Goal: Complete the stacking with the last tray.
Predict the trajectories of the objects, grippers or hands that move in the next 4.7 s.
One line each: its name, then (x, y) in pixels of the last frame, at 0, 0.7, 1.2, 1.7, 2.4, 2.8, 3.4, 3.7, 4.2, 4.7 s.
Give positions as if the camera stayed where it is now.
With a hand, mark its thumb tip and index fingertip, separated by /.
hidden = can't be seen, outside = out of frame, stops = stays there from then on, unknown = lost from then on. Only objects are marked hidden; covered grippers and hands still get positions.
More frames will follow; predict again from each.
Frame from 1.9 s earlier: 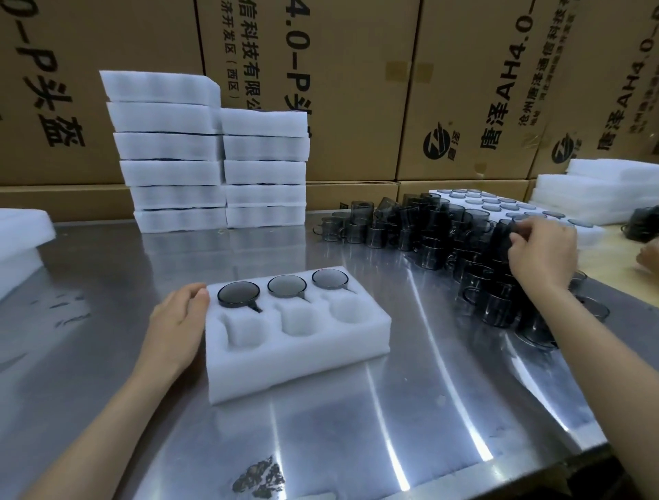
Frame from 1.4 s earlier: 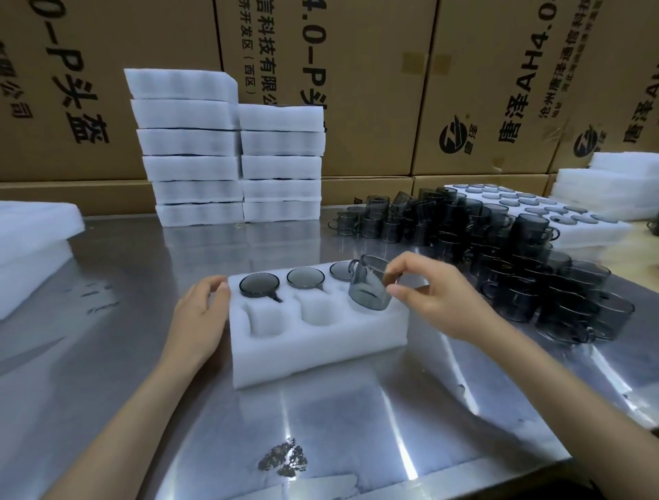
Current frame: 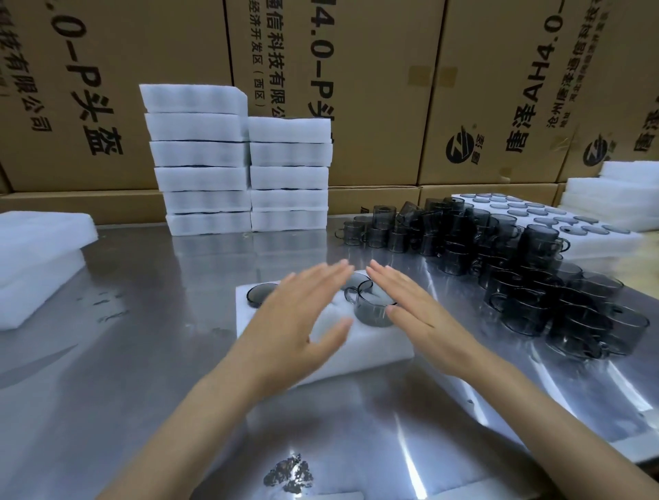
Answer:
smoky glass mug: (525, 309) (525, 309) (507, 302) (470, 306) (400, 281) (324, 308) (328, 310) (325, 313) (322, 325) (326, 322)
left hand: (352, 318)/(357, 260) (374, 355)/(373, 302) (240, 273)/(260, 271) (230, 284)/(250, 280) (231, 285)/(253, 281) (233, 286)/(253, 283) (243, 282)/(254, 275) (302, 336)/(315, 280) (304, 353)/(323, 319) (274, 317)/(291, 297)
right hand: (386, 306)/(366, 265) (378, 310)/(361, 286) (486, 308)/(501, 284) (468, 312)/(465, 277) (372, 279)/(392, 252) (299, 314)/(305, 278) (305, 317)/(312, 272) (330, 312)/(319, 270) (322, 332)/(307, 303) (395, 283)/(383, 266)

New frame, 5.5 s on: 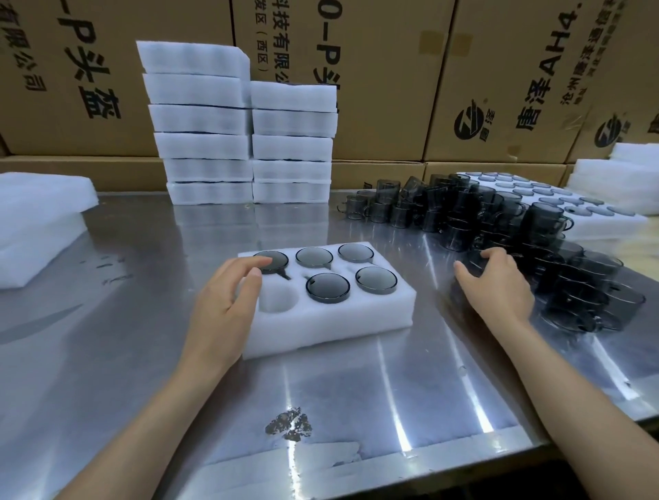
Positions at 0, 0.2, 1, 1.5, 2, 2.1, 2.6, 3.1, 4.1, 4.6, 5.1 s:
white foam tray with six slots: (325, 298) (325, 298) (325, 298) (325, 298) (325, 298) (325, 298) (325, 298) (323, 291) (310, 55) (289, 59) (298, 68)
smoky glass mug: (376, 279) (376, 279) (376, 279) (376, 279) (376, 279) (376, 279) (376, 279) (372, 278) (348, 48) hidden hidden
smoky glass mug: (327, 288) (327, 288) (327, 288) hidden hidden hidden hidden (325, 284) (312, 37) hidden hidden
smoky glass mug: (479, 267) (455, 283) (336, 238) (265, 285) (261, 289) (263, 293) (259, 294) (267, 288) (272, 23) hidden hidden
left hand: (256, 271)/(279, 261) (253, 269)/(278, 260) (230, 261)/(249, 250) (245, 260)/(265, 250) (251, 294)/(271, 262) (254, 305)/(274, 273) (258, 323)/(257, 271) (262, 282)/(263, 279) (251, 238)/(262, 231) unknown
right hand: (459, 260)/(488, 252) (439, 260)/(478, 241) (331, 253)/(345, 203) (252, 297)/(256, 256) (266, 298)/(269, 250) (266, 305)/(266, 266) (269, 302)/(273, 269) (373, 262)/(365, 281) (343, 44)/(352, 60) (315, 44)/(327, 57) (327, 78)/(344, 74)

